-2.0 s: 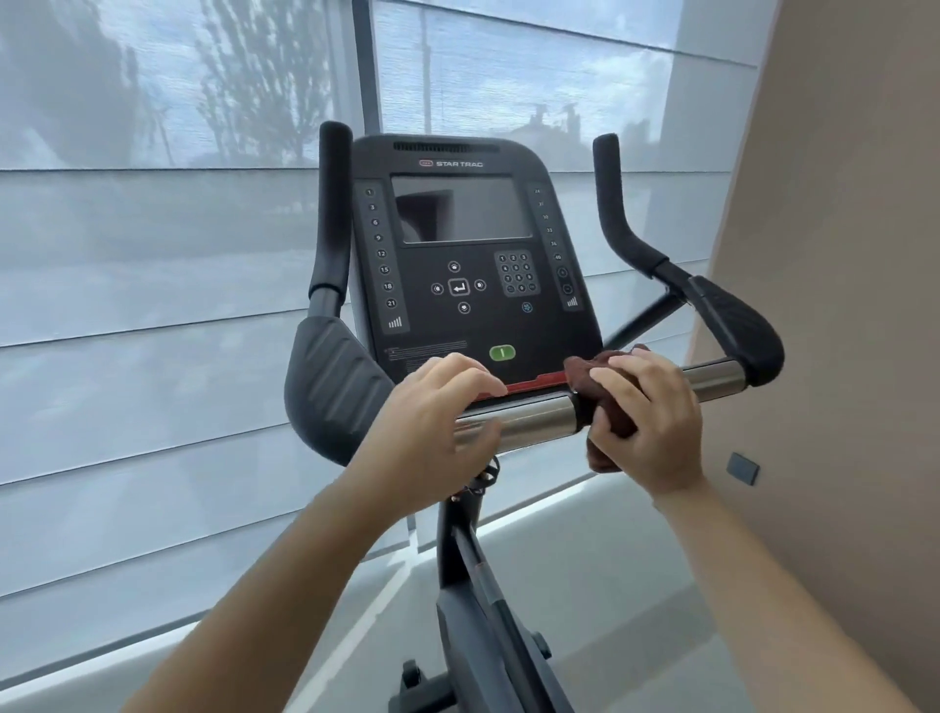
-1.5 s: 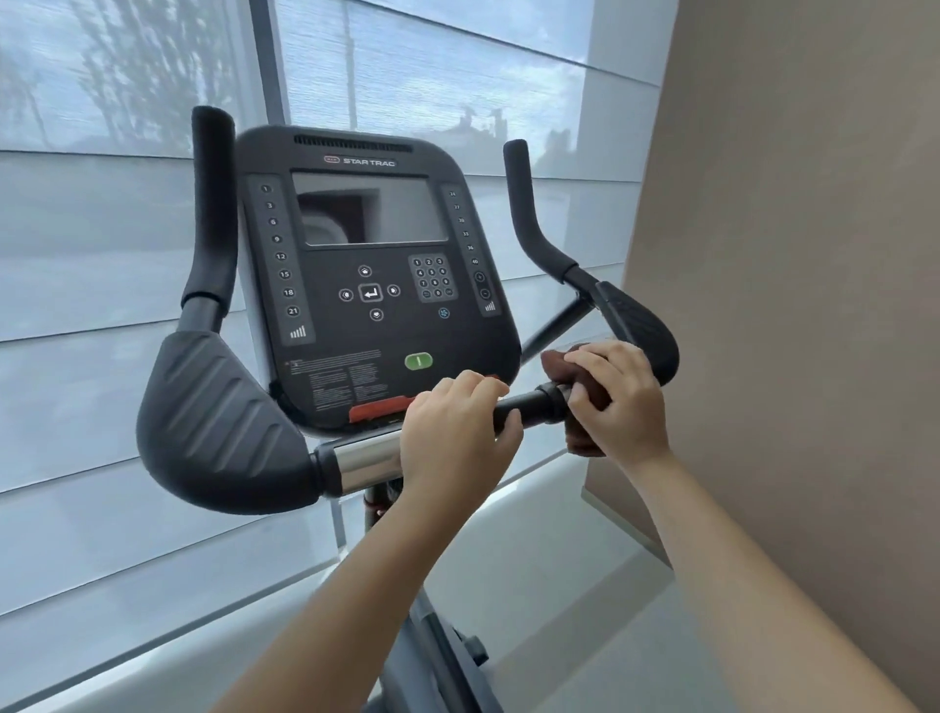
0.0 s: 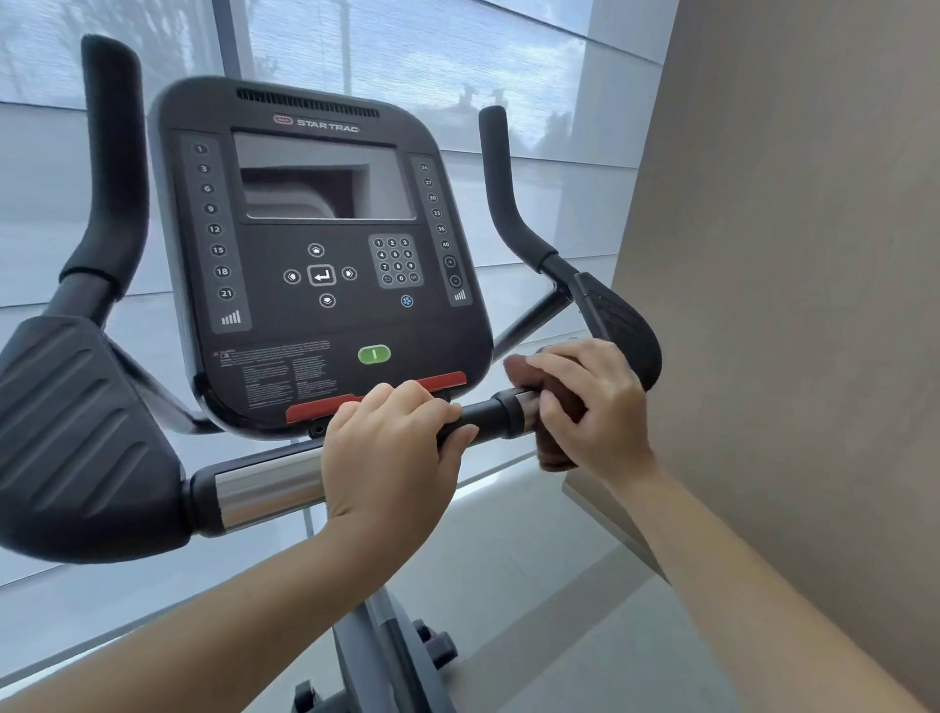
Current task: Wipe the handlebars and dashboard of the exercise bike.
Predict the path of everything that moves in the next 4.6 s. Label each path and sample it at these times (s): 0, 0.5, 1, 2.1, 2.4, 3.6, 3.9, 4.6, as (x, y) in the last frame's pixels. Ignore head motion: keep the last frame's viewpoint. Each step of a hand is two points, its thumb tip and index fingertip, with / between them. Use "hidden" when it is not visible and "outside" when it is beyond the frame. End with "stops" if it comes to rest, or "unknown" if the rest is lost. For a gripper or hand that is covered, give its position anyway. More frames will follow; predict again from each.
brown cleaning cloth: (554, 401) (546, 397) (528, 402) (521, 415) (516, 444) hidden hidden hidden
left hand: (461, 434)/(449, 425) (463, 432)/(453, 422) (463, 429)/(455, 420) (462, 431)/(450, 431) (459, 454)/(458, 420) unknown
right hand: (552, 378)/(533, 355) (532, 405)/(544, 370) (517, 403)/(520, 373) (504, 392)/(507, 357) (500, 428)/(500, 380) unknown

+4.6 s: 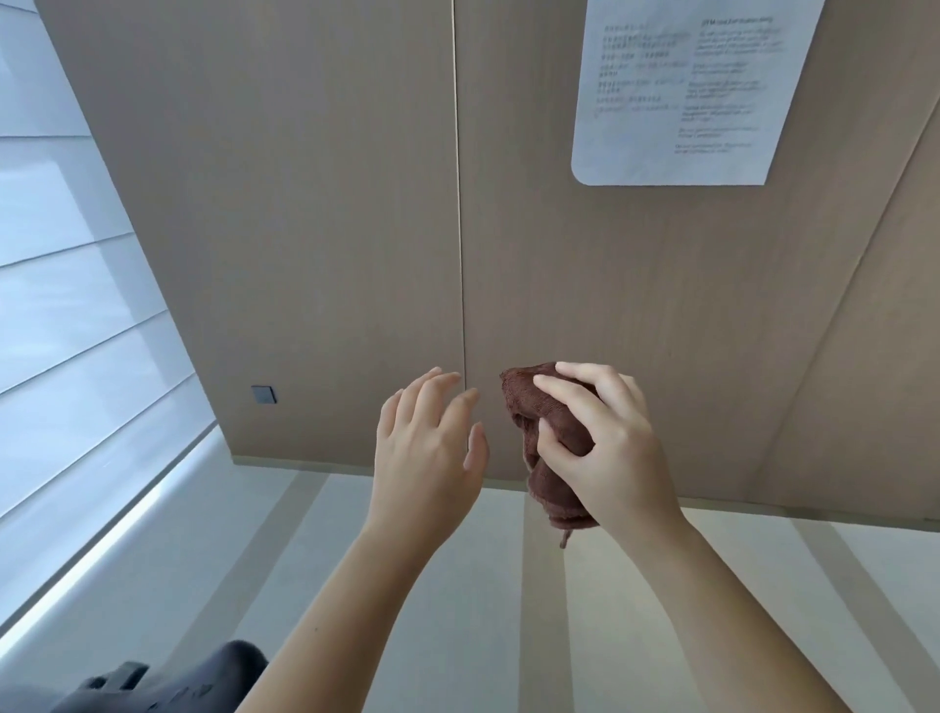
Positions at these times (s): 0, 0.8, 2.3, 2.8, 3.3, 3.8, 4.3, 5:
brown cleaning cloth: (552, 434) (332, 273) outside outside outside outside outside outside
left hand: (466, 430)/(466, 401) (256, 290)/(246, 273) outside outside outside stops
right hand: (547, 419)/(540, 378) (327, 265)/(316, 243) outside outside outside outside outside outside

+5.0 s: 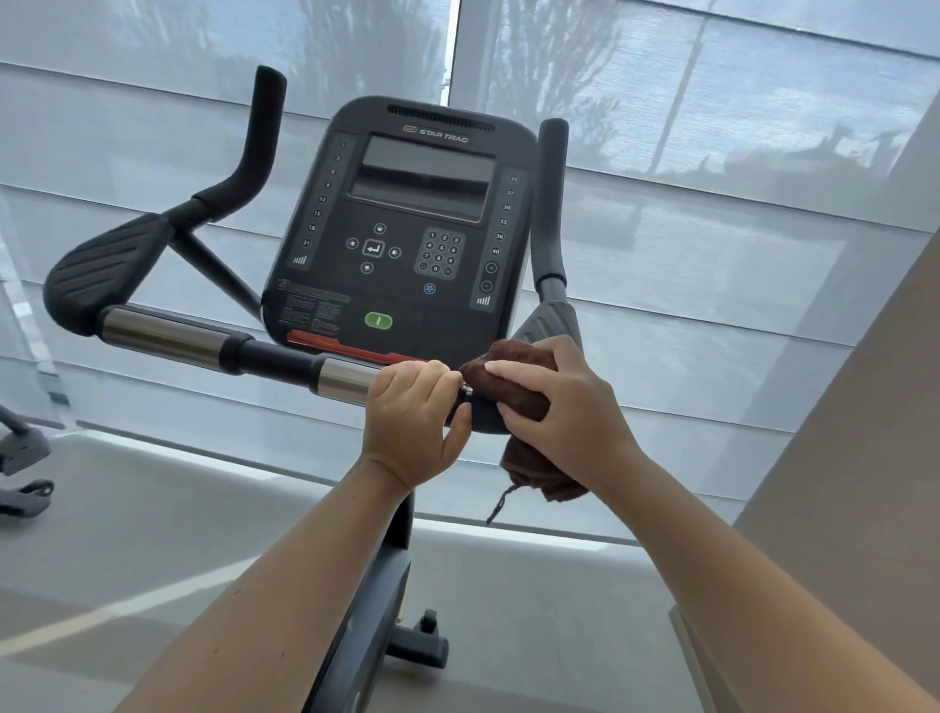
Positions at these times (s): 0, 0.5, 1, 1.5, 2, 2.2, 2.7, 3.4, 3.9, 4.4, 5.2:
brown cleaning cloth: (529, 409) (530, 459) (563, 343) (564, 349) (560, 352) (554, 358) (525, 385) (536, 381) (572, 351) (607, 276) (577, 216)
left hand: (464, 386)/(450, 385) (463, 388)/(456, 384) (464, 387)/(454, 386) (461, 386)/(452, 384) (464, 385)/(450, 387) (465, 384)/(455, 387) (466, 397)/(455, 390) (454, 398)/(452, 392) (499, 390)/(484, 347) (555, 282)/(548, 241) (538, 273)/(544, 245)
right hand: (502, 399)/(486, 357) (514, 460)/(509, 409) (543, 332)/(539, 293) (551, 338)/(526, 304) (540, 347)/(525, 316) (539, 358)/(530, 322) (503, 377)/(512, 344) (519, 369)/(516, 340) (560, 339)/(554, 309) (598, 263)/(600, 234) (567, 202)/(571, 176)

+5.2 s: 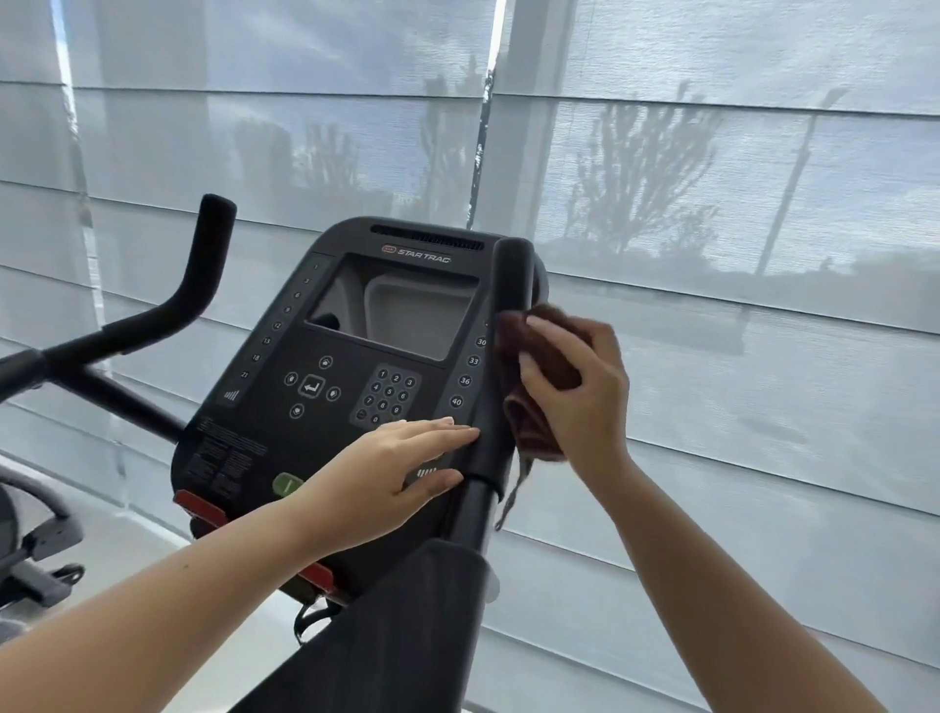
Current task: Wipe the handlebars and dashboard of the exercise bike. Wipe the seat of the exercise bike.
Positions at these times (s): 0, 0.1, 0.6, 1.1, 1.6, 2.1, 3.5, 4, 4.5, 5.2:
brown cleaning cloth: (540, 375) (547, 303) (536, 405) (526, 475) (521, 449) (517, 330) outside hidden hidden hidden
left hand: (462, 467)/(483, 419) (461, 467)/(481, 423) (461, 468)/(480, 425) (464, 474)/(471, 438) (468, 472)/(461, 437) (468, 476)/(467, 425) outside outside unknown
right hand: (524, 353)/(531, 317) (532, 286)/(546, 251) (514, 387)/(511, 341) (493, 464)/(468, 419) (489, 440)/(463, 400) (483, 322)/(476, 288) outside/(373, 682) outside unknown

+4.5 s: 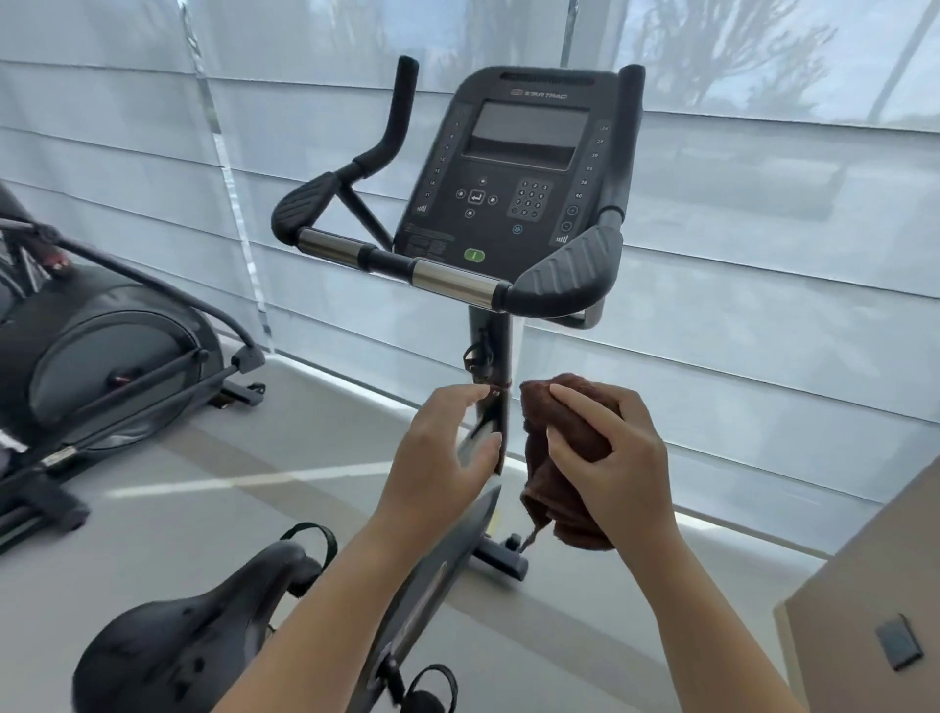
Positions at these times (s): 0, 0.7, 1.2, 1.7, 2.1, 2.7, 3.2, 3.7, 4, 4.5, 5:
brown cleaning cloth: (566, 456) (337, 581) (178, 683) (246, 590) (208, 667) (239, 664) (222, 694) (256, 557) (156, 698) (169, 643) (233, 586)
left hand: (498, 435)/(492, 388) (251, 523)/(244, 478) (137, 666)/(146, 584) outside/(162, 603) outside/(172, 604) outside/(170, 609) outside/(166, 611) outside/(167, 612) outside/(163, 614) (95, 704)/(157, 613) (95, 690)/(153, 617)
right hand: (551, 433)/(550, 385) (313, 560)/(309, 509) (160, 665)/(175, 624) (228, 582)/(242, 554) (199, 646)/(206, 612) (228, 642)/(234, 609) (206, 676)/(210, 639) (239, 555)/(254, 533) (136, 698)/(154, 667) (149, 630)/(171, 600) (219, 568)/(238, 548)

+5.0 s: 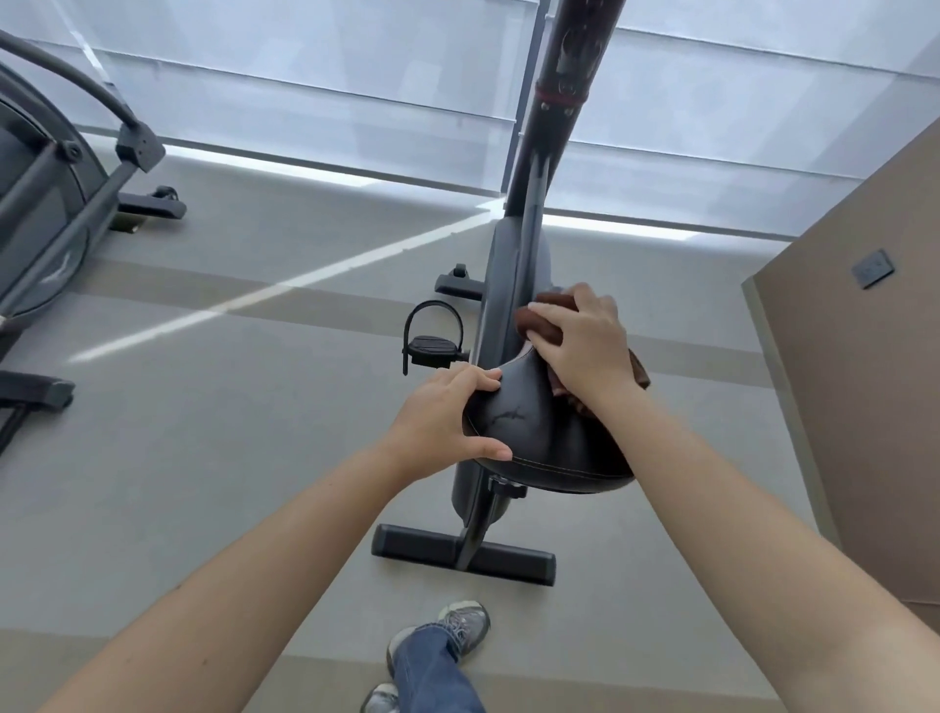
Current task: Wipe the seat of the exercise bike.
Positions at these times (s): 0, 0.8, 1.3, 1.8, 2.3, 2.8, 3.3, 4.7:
brown cleaning cloth: (558, 335) (552, 320) (505, 398) (523, 417) (591, 387) (627, 409) (628, 406) (626, 477)
left hand: (510, 453)/(497, 385) (507, 451)/(492, 386) (481, 452)/(468, 394) (480, 450)/(471, 395) (492, 445)/(497, 366) (527, 449)/(552, 355) (561, 411)/(582, 349) (508, 400)/(588, 355)
right hand: (532, 323)/(529, 303) (520, 311)/(518, 294) (464, 408)/(454, 385) (475, 431)/(466, 405) (563, 365)/(558, 339) (603, 389)/(604, 361) (607, 384)/(612, 354) (661, 448)/(688, 451)

